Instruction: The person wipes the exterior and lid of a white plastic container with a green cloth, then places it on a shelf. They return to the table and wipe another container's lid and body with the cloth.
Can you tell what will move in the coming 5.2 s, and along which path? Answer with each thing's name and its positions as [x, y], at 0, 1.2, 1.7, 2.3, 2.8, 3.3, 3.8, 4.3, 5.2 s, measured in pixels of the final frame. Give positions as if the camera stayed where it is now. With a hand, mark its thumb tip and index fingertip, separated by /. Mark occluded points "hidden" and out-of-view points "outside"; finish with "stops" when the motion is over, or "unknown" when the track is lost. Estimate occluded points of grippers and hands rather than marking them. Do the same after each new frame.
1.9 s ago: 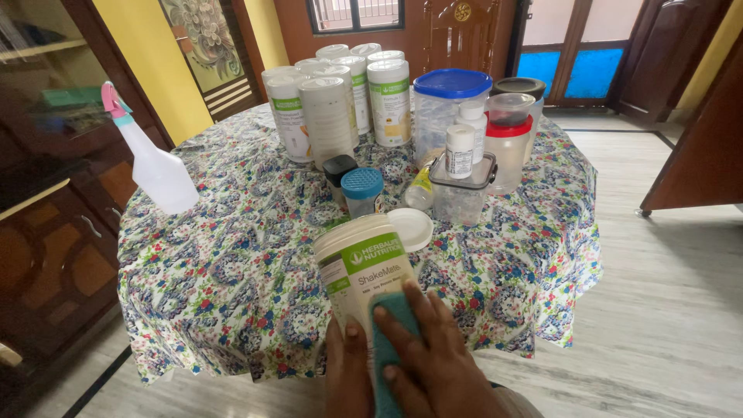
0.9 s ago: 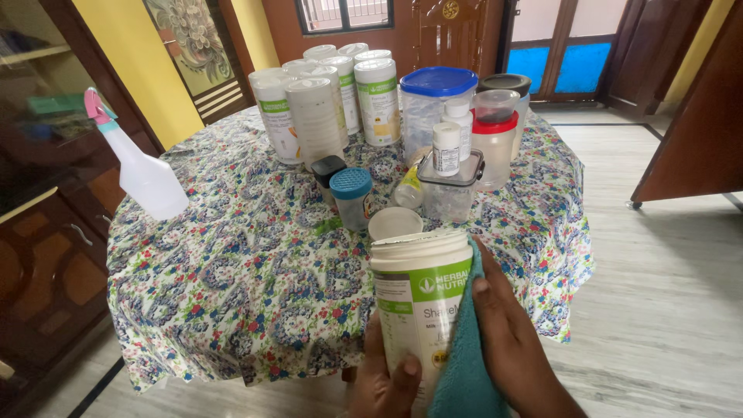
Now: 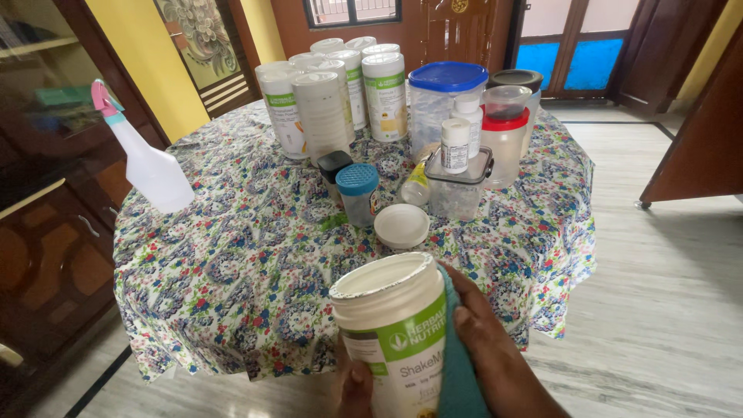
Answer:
white ShakeMate container with green label: [402, 354] [378, 336] [365, 363] hidden hidden hidden hidden hidden [382, 339]
teal green cloth: [460, 360] [403, 344] [425, 351] [407, 343] [402, 343] [427, 362] [428, 346] [411, 351] [410, 373]
left hand: [367, 328]/[363, 296] [365, 330]/[341, 300] [358, 339]/[381, 313] unknown
right hand: [451, 307]/[433, 262] [395, 361]/[402, 296] [430, 353]/[420, 290] [406, 367]/[406, 295] [390, 370]/[399, 306] [435, 342]/[430, 289] [416, 359]/[415, 293] [408, 364]/[418, 294] [415, 352]/[430, 287]

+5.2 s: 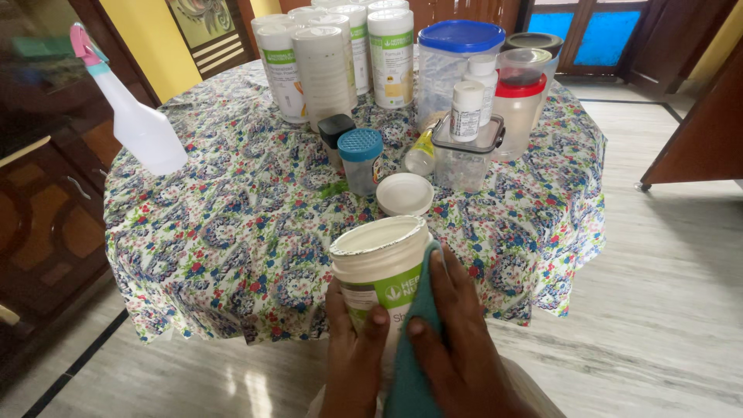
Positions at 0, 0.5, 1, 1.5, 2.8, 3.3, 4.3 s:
white ShakeMate container with green label: [385, 308] [391, 311] [394, 317] [373, 307] [382, 313] [402, 312] [382, 305]
teal green cloth: [416, 343] [425, 334] [447, 359] [404, 331] [402, 337] [429, 329] [415, 332]
left hand: [373, 305]/[350, 265] [358, 304]/[356, 265] [338, 295]/[360, 270] [328, 287]/[335, 270] [358, 293]/[340, 269] [379, 297]/[366, 265] [338, 287]/[335, 265]
right hand: [421, 322]/[439, 256] [422, 323]/[424, 263] [457, 282]/[440, 247] [396, 350]/[385, 296] [398, 350]/[391, 296] [429, 319]/[436, 260] [413, 333]/[424, 271]

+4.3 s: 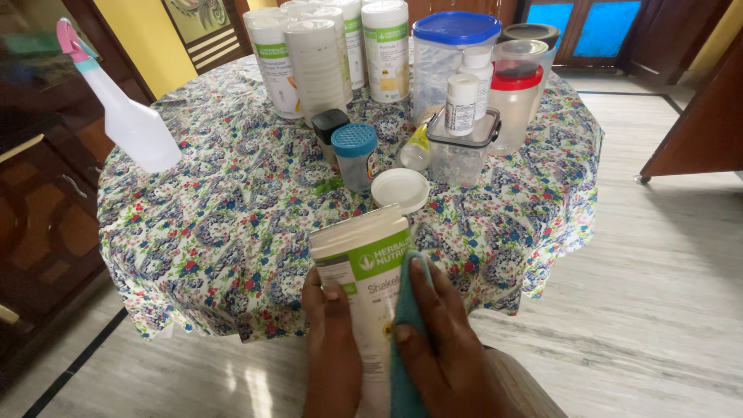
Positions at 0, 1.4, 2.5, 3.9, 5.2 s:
white ShakeMate container with green label: [374, 304] [329, 319] [297, 334] [316, 299] [378, 317]
teal green cloth: [406, 331] [397, 355] [391, 357] [401, 347] [397, 338]
left hand: [328, 286]/[326, 264] [258, 302]/[318, 264] [243, 311]/[294, 268] [243, 321]/[284, 276] [346, 292]/[338, 267]
right hand: [404, 332]/[416, 269] [394, 360]/[401, 292] [395, 381]/[386, 306] [412, 358]/[411, 336] [398, 352]/[384, 304]

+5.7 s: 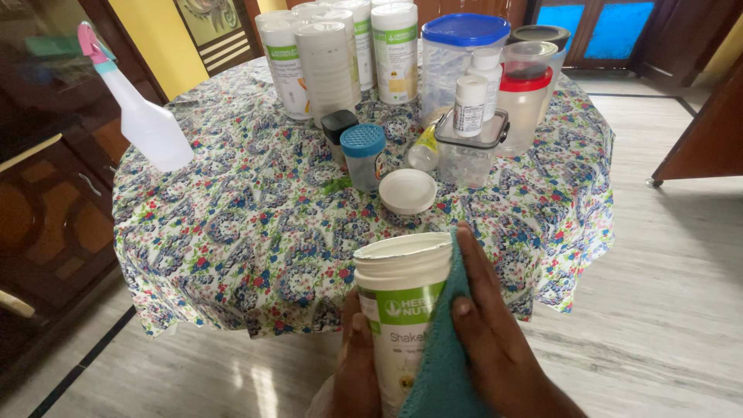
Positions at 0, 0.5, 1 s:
white ShakeMate container with green label: [406, 331] [332, 307] [385, 301]
teal green cloth: [443, 348] [385, 350] [420, 366]
left hand: [371, 311]/[385, 278] [275, 304]/[320, 274] [336, 298]/[331, 268]
right hand: [453, 307]/[460, 240] [378, 389]/[372, 323] [428, 335]/[436, 271]

